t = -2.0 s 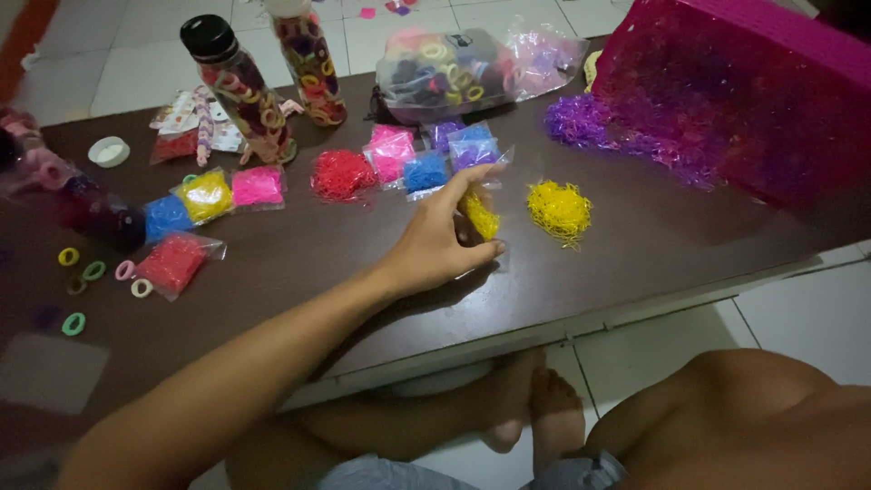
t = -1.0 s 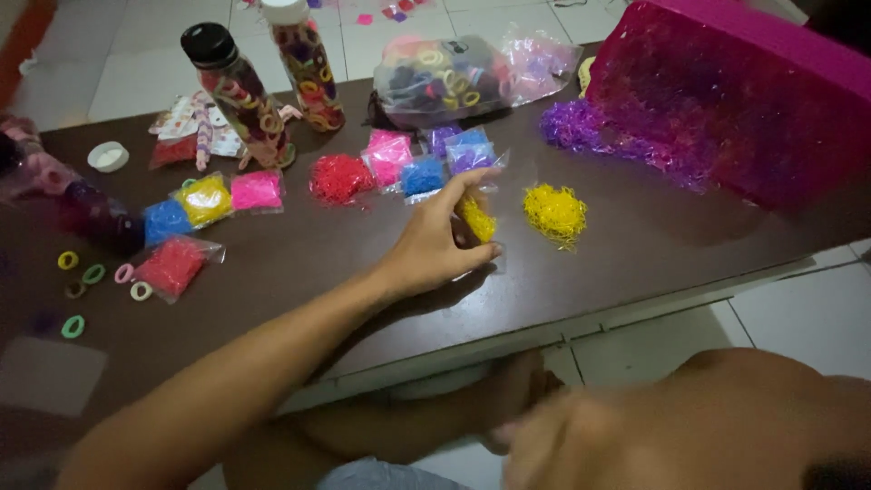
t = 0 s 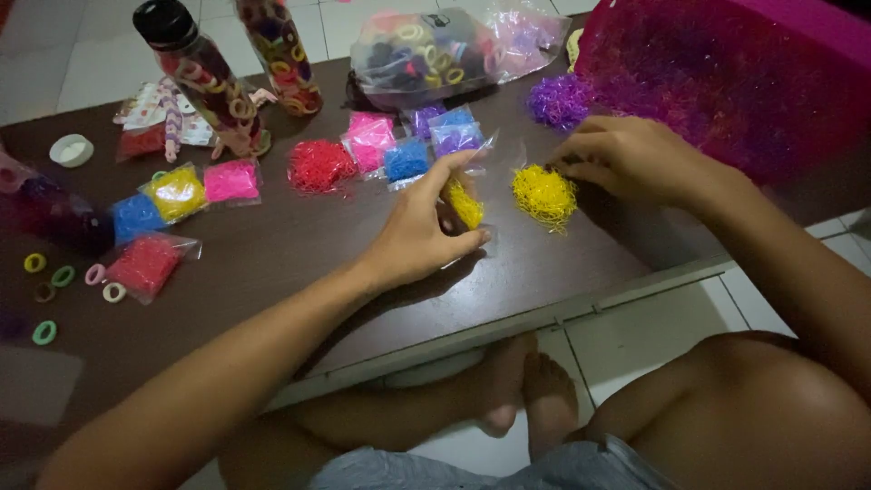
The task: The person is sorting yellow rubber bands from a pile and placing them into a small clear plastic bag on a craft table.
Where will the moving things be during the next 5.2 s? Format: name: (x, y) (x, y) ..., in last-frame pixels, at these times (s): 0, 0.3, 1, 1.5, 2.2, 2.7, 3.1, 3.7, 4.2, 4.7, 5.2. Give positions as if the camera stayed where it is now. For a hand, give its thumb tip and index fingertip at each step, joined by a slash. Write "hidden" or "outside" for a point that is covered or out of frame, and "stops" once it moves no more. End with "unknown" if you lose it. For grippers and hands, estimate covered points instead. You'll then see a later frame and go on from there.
small clear plastic bag of yellow rubber bands: (467, 203) (467, 202) (467, 206) (467, 206) (467, 210) (472, 213) (475, 218) (472, 221) (486, 212) stops
left hand: (481, 240)/(482, 151) (481, 238)/(475, 151) (482, 239)/(477, 154) (481, 240)/(478, 154) (480, 245)/(480, 159) (482, 249)/(486, 160) (478, 253)/(499, 168) (482, 255)/(499, 169) (490, 239)/(504, 204) stops
right hand: (573, 177)/(560, 162) (570, 177)/(568, 165) (566, 170)/(568, 163) (570, 174)/(568, 162) (558, 120)/(560, 113) (540, 177)/(528, 172) (514, 242)/(496, 229) (511, 211)/(499, 228) (532, 184)/(523, 190) (527, 192)/(520, 225) (536, 187)/(520, 223)

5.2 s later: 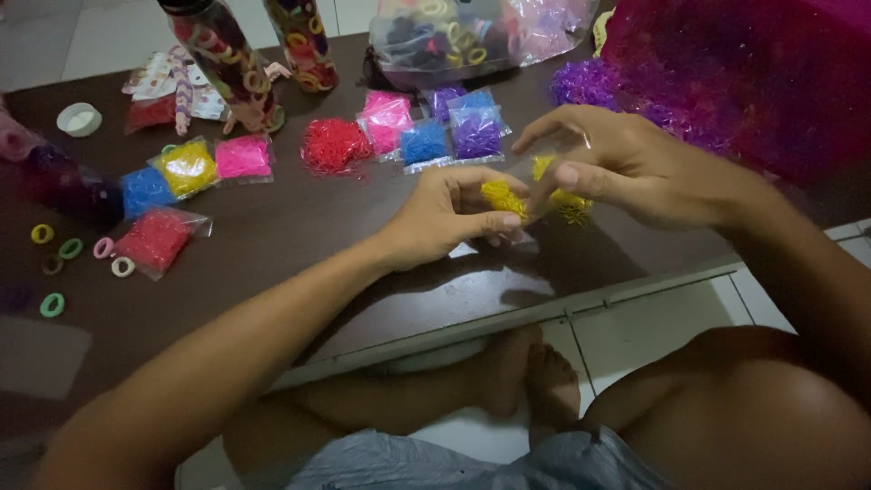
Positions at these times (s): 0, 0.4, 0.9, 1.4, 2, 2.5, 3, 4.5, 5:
small clear plastic bag of yellow rubber bands: (509, 199) (509, 198) (508, 201) (503, 200) (504, 202) (508, 199) (508, 199) (504, 179) (486, 208)
left hand: (509, 227)/(525, 193) (511, 226)/(525, 193) (511, 232)/(524, 197) (511, 230)/(524, 197) (513, 233)/(526, 195) (512, 220)/(524, 191) (510, 218)/(525, 188) (506, 206)/(515, 169) (504, 230)/(508, 135)
right hand: (563, 172)/(540, 210) (570, 169)/(540, 192) (562, 189)/(550, 222) (554, 189)/(523, 201) (555, 175)/(517, 199) (569, 176)/(533, 203) (573, 163)/(531, 182) (564, 167)/(549, 156) (535, 214)/(508, 160)

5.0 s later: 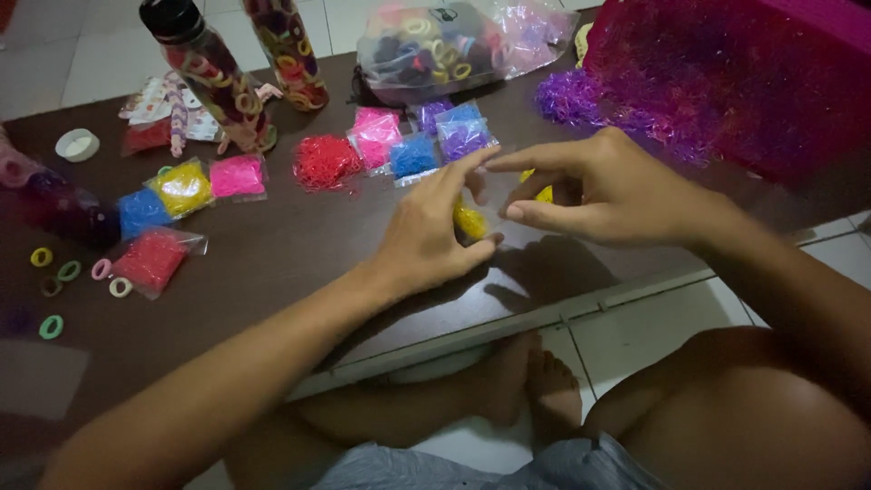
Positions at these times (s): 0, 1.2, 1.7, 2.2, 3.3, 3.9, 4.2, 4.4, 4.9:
small clear plastic bag of yellow rubber bands: (474, 215) (456, 192) (455, 194) (458, 195) stops
left hand: (493, 236)/(491, 143) (475, 214)/(467, 130) (476, 214)/(470, 132) (478, 218)/(474, 134) (481, 221)/(477, 137) stops
right hand: (520, 219)/(491, 168) (599, 197)/(589, 182) (595, 184)/(591, 172) (598, 170)/(597, 164) (592, 174)/(591, 163) stops

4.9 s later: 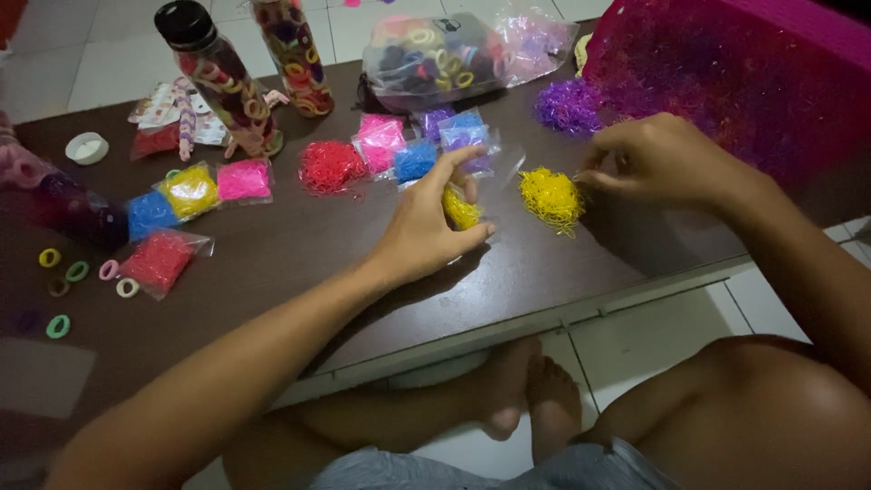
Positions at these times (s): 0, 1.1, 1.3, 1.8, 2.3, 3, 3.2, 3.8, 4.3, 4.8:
small clear plastic bag of yellow rubber bands: (464, 204) (465, 205) (465, 205) (465, 205) (469, 209) (473, 217) stops
left hand: (484, 229)/(484, 148) (484, 229)/(483, 149) (485, 230)/(484, 149) (485, 231)/(484, 150) (487, 236)/(491, 152) (489, 246)/(498, 161) (489, 250)/(501, 161) (487, 259)/(506, 165) (486, 257)/(507, 170) (497, 253)/(505, 165)
right hand: (595, 185)/(593, 174) (592, 185)/(593, 177) (592, 187)/(592, 178) (594, 186)/(593, 177) (591, 185)/(590, 175) (540, 178)/(536, 170) (536, 180)/(537, 171) (540, 180)/(538, 171) (512, 234)/(503, 225) (519, 207)/(492, 210)

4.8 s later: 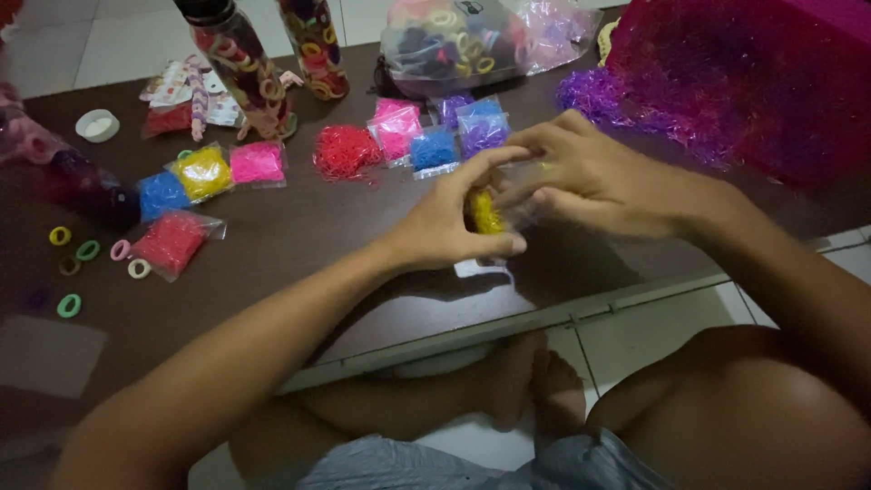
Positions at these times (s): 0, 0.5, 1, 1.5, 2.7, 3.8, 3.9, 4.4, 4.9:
small clear plastic bag of yellow rubber bands: (490, 210) (514, 200) (515, 202) (514, 205) (517, 204) (519, 199) (519, 200) (504, 200) (480, 201)
left hand: (514, 243)/(527, 153) (509, 217)/(521, 187) (511, 219)/(524, 187) (511, 223)/(524, 192) (511, 223)/(525, 194) (512, 212)/(526, 186) (512, 214)/(526, 187) (520, 245)/(525, 147) (492, 223)/(501, 151)
right hand: (542, 196)/(510, 199) (577, 178)/(539, 178) (566, 189)/(535, 185) (562, 188)/(526, 195) (552, 196)/(517, 200) (558, 180)/(534, 189) (558, 181)/(538, 195) (538, 180)/(530, 207) (545, 170)/(541, 162)

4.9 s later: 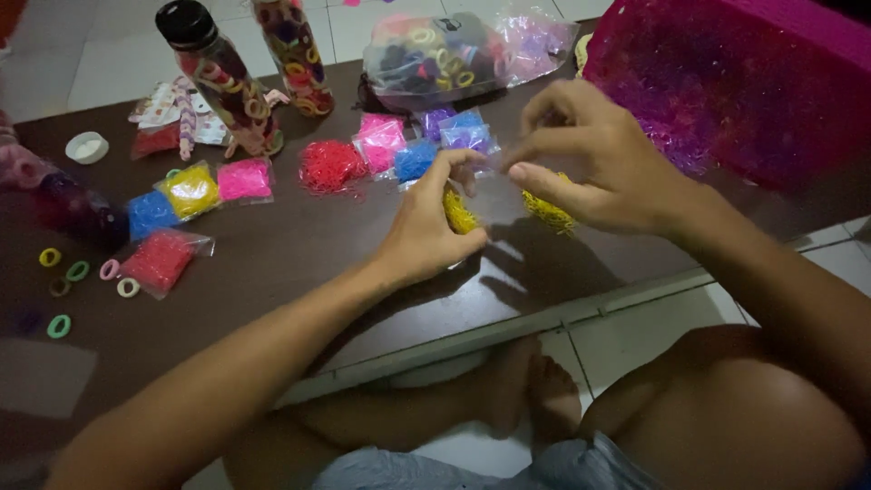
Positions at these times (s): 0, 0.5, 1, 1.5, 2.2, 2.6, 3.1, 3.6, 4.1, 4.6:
small clear plastic bag of yellow rubber bands: (463, 210) (471, 221) (472, 221) (475, 208) (480, 208) (478, 212) (477, 219) (479, 223) (491, 234) (467, 249)
left hand: (476, 231)/(480, 161) (482, 244)/(493, 173) (485, 247)/(494, 173) (491, 236)/(502, 158) (503, 239)/(501, 168) (499, 240)/(503, 159) (500, 252)/(505, 170) (498, 254)/(508, 173) (507, 256)/(513, 182) (483, 249)/(464, 182)
right hand: (520, 178)/(518, 170) (509, 214)/(496, 205) (502, 226)/(487, 210) (576, 122)/(564, 92) (595, 186)/(583, 163) (575, 187)/(571, 163) (573, 184)/(573, 175) (574, 178)/(571, 170) (560, 188)/(563, 183) (541, 149)/(540, 148)

